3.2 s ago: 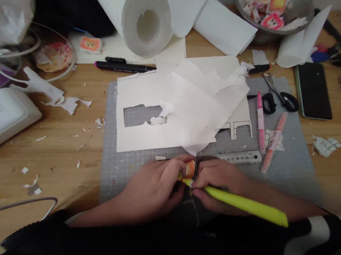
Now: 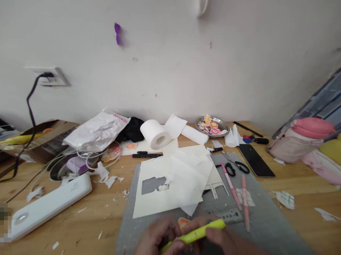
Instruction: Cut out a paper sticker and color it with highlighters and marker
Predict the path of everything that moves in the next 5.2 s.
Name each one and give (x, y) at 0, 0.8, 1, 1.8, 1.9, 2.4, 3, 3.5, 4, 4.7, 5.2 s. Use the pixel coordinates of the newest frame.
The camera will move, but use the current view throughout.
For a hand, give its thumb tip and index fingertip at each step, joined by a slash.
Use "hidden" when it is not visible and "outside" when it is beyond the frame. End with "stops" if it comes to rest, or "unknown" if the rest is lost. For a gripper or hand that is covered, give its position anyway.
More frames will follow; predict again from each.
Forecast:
yellow highlighter: (194, 235) (186, 249) (188, 251) (126, 172) stops
orange and yellow paper sticker: (184, 225) (184, 225) (184, 225) (184, 225) (184, 225) (178, 220) (182, 229) (182, 224) (182, 226) stops
black dual-tip marker: (207, 191) (207, 191) (207, 191) (210, 200) (210, 200) (208, 224) (210, 204) (210, 231) (197, 239) (197, 237) (213, 226)
right hand: (197, 233)/(183, 241) outside outside (202, 197)/(197, 193) (203, 199)/(198, 194) (200, 215)/(199, 211) (194, 216)/(196, 218) (193, 222)/(185, 218) (185, 237)/(181, 228) (185, 239)/(181, 224) (193, 216)/(184, 210)

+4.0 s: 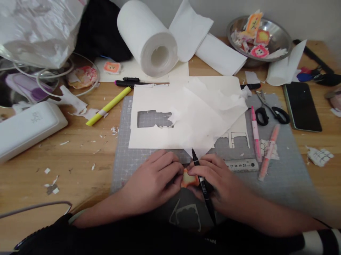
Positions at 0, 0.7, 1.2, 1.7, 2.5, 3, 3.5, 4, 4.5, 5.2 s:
black dual-tip marker: (204, 187) (204, 185) (233, 186) (238, 189) (235, 186) (234, 187) (234, 185) (235, 185) (244, 184) (237, 183)
left hand: (180, 174)/(181, 178) (174, 173)/(175, 160) (182, 182)/(179, 173) (182, 182)/(186, 168) (182, 180)/(184, 171) stops
right hand: (191, 185)/(187, 177) (190, 185)/(187, 174) (207, 172)/(196, 164) (206, 180)/(194, 176) (203, 178)/(192, 174) (203, 178)/(193, 176) (204, 176)/(193, 173) (206, 178)/(194, 176) (209, 176)/(199, 174) (206, 176)/(197, 175)

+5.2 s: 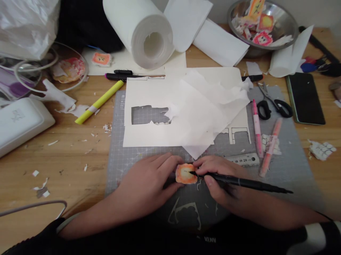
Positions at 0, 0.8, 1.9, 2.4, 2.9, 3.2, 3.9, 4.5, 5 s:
black dual-tip marker: (240, 182) (242, 180) (237, 186) (239, 183) (239, 182) (251, 177) (242, 177) (252, 168) (232, 187)
left hand: (180, 180)/(183, 169) (181, 179)/(183, 169) (179, 181)/(182, 169) (180, 181)/(181, 169) (181, 180)/(182, 170) (182, 181)/(182, 170) (181, 183)/(181, 169) (187, 193)/(179, 156) (186, 188)/(175, 144)
right hand: (206, 175)/(197, 174) (208, 175)/(200, 175) (205, 178)/(194, 178) (207, 176)/(196, 177) (206, 175)/(195, 174) (210, 174)/(202, 171) (207, 172)/(199, 169) (214, 166)/(207, 161) (201, 186)/(200, 181)

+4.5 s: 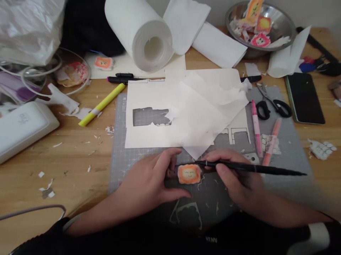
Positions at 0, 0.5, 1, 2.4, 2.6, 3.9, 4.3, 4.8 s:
black dual-tip marker: (250, 168) (225, 177) (212, 190) (184, 180) (182, 188) (186, 200) (263, 177) (218, 144)
left hand: (188, 193)/(180, 157) (187, 188)/(176, 145) (194, 200)/(190, 168) (183, 213)/(179, 195) (183, 224)/(177, 205) (137, 253)/(181, 211) (95, 206)/(169, 185) (93, 145)/(135, 153)
right hand: (214, 167)/(207, 162) (202, 186)/(200, 181) (193, 215)/(189, 209) (204, 207)/(203, 194) (202, 227)/(203, 204) (209, 251)/(197, 209) unknown

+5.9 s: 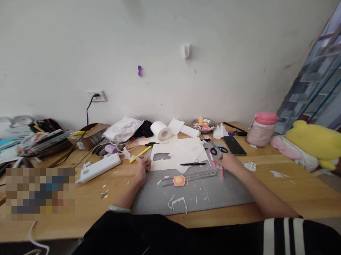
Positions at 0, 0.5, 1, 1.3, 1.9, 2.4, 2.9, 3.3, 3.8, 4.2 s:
bright pink highlighter: (212, 157) (212, 149) (163, 162) (163, 163) (157, 164) (155, 165) (159, 158) (161, 154) (163, 157) (163, 157)
left hand: (153, 154)/(154, 153) (154, 156)/(153, 151) (162, 169)/(146, 149) (162, 168)/(146, 150) (161, 164)/(156, 152) (162, 161)/(162, 156) (161, 159)/(162, 157) (162, 153)/(161, 151) (153, 156)/(154, 146) (150, 155)/(150, 144)
right hand: (214, 159)/(219, 161) (208, 153)/(212, 156) (172, 163)/(174, 163) (173, 164)/(175, 163) (153, 163)/(155, 158) (140, 159)/(141, 153) (145, 155)/(146, 151) (166, 153)/(166, 148) (168, 152)/(166, 147) (169, 152)/(167, 148)

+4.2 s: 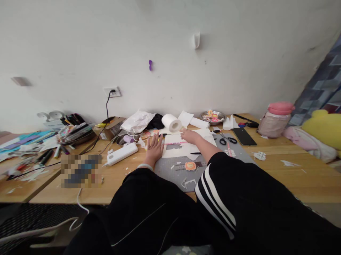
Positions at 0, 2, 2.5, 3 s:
right hand: (180, 142)/(178, 137) (218, 138)/(215, 132) stops

